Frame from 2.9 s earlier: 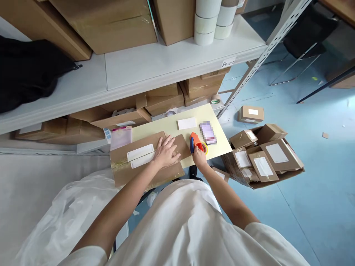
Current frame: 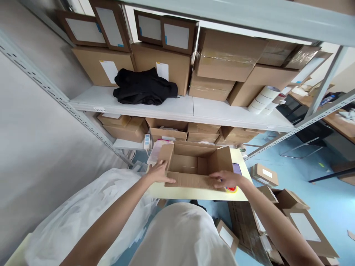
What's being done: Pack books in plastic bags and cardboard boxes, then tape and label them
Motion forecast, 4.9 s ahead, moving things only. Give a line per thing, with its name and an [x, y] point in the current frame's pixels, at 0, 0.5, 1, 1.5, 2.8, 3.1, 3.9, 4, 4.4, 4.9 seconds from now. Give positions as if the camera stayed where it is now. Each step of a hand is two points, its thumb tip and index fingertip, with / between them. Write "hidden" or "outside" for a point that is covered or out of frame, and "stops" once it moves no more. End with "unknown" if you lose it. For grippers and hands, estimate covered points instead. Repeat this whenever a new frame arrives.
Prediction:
brown cardboard box with white labels: [194, 166] [195, 173] [195, 168] [195, 167] [197, 166] [198, 166] [196, 179] [194, 176] [196, 176] [199, 169]
pink book in a plastic bag: [158, 151] [158, 151] [158, 151] [158, 151] hidden [151, 146] [192, 156] [202, 164] [203, 167] [201, 161]
left hand: [174, 182]/[169, 161] [179, 191]/[168, 165] [180, 189]/[169, 163] [180, 192]/[169, 169] unknown
right hand: [216, 185]/[209, 177] [214, 210]/[203, 183] [207, 163]/[211, 147] [205, 163]/[211, 150] [168, 192]/[164, 172] [166, 181]/[163, 168] [219, 177]/[220, 166] [219, 175]/[220, 166] [219, 175]/[220, 164] [231, 174]/[236, 167]

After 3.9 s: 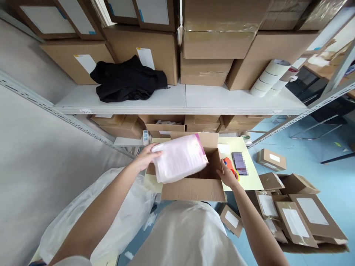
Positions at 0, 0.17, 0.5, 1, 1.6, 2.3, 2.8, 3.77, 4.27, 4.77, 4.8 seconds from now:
brown cardboard box with white labels: [194, 174] [192, 171] [193, 171] [194, 165] [193, 160] [192, 161] [194, 161] [193, 163] stops
orange and blue tape dispenser: [231, 168] [231, 168] [231, 168] [231, 168] [231, 168] [231, 168] [228, 167] [208, 153] [210, 151] stops
pink book in a plastic bag: [180, 157] [194, 164] [195, 166] [189, 163] [189, 163] hidden hidden hidden hidden hidden hidden
left hand: [163, 153]/[161, 146] [177, 153]/[175, 148] [183, 157]/[181, 147] [156, 166]/[149, 159] [166, 177]/[170, 174] [173, 166]/[161, 144] [187, 173]/[184, 154] [188, 168]/[183, 152] [196, 150]/[195, 153] unknown
right hand: [218, 171]/[220, 159] [218, 169]/[220, 159] [219, 169]/[220, 156] [230, 168]/[237, 159] [222, 175]/[218, 174] [215, 152]/[210, 148] [224, 169]/[225, 167] [212, 144]/[213, 150] [217, 144]/[217, 150] stops

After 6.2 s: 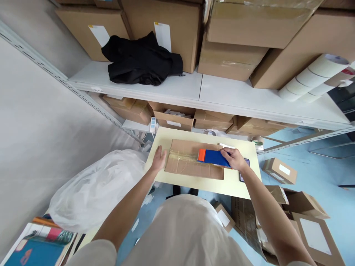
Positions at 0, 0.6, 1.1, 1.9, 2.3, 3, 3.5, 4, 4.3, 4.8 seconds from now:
brown cardboard box with white labels: [196, 160] [199, 159] [201, 153] [198, 153] [198, 151] [193, 151] [193, 159] [194, 155] [193, 155] [191, 151]
orange and blue tape dispenser: [213, 157] [242, 162] [249, 150] [253, 151] [253, 163] [231, 185] [231, 185] [231, 185] [231, 185] [234, 174]
right hand: [222, 151]/[219, 155] [247, 158]/[252, 166] [242, 147]/[247, 154] [227, 154]/[231, 153] [245, 170]/[245, 167] [217, 163]/[222, 151] [223, 156]/[221, 153] [217, 157]/[215, 153] [215, 164]/[215, 158] [218, 179]/[224, 178]

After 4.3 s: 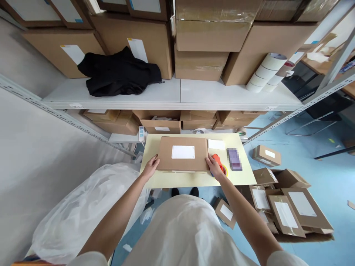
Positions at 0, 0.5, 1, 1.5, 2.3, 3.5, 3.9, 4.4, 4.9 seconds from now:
brown cardboard box with white labels: [183, 154] [180, 150] [190, 149] [198, 151] [179, 156] [172, 156] [187, 156] [186, 158] [186, 160]
orange and blue tape dispenser: [219, 165] [222, 163] [230, 155] [231, 152] [211, 177] [202, 175] [216, 141] [209, 143] [209, 196]
left hand: [158, 160]/[158, 155] [183, 149]/[182, 140] [203, 152]/[203, 147] [218, 152]/[213, 154] [194, 160]/[195, 157] [183, 161]/[185, 156] [194, 142]/[191, 132] [198, 146]/[195, 136] [198, 145]/[194, 134]
right hand: [205, 158]/[204, 153] [211, 172]/[216, 170] [224, 170]/[225, 167] [224, 170]/[223, 168] [207, 178]/[205, 184] [201, 178]/[198, 182] [210, 147]/[207, 149] [209, 154]/[208, 147] [211, 212]/[210, 193]

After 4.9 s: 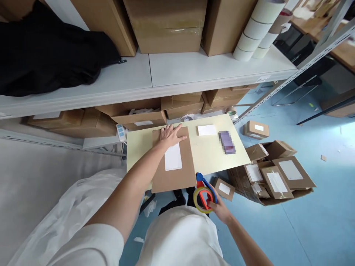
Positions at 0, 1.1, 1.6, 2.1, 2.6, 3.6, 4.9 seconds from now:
brown cardboard box with white labels: [173, 158] [161, 141] [165, 142] [165, 143] [170, 143] [169, 143] [161, 140]
orange and blue tape dispenser: [204, 194] [193, 160] [194, 167] [195, 175] [196, 132] [196, 182] hidden
left hand: [186, 137]/[180, 124] [162, 147]/[149, 130] [175, 155]/[171, 131] [176, 155]/[172, 131] [168, 149]/[159, 131] [175, 151]/[164, 130] [168, 158]/[165, 133]
right hand: [209, 204]/[206, 184] [193, 167]/[196, 156] unknown

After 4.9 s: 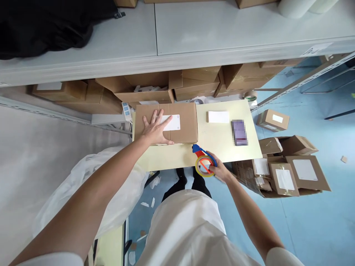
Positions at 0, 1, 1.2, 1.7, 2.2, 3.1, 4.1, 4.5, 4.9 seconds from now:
brown cardboard box with white labels: [166, 124] [172, 130] [175, 130] [176, 129] [175, 132] [182, 138] [189, 131] [189, 131] [197, 125]
orange and blue tape dispenser: hidden [237, 51] [227, 9] [211, 14] stops
white label sheet: [218, 117] [218, 117] [218, 117] [218, 117] [218, 117] [218, 117] [221, 115] [223, 120] [228, 109]
left hand: [172, 144]/[171, 117] [164, 139]/[155, 126] [167, 142]/[155, 128] [162, 142]/[143, 129] [156, 149]/[150, 138] [177, 146]/[176, 134] [215, 136]/[214, 128] [215, 135]/[213, 128] [225, 114]/[221, 110]

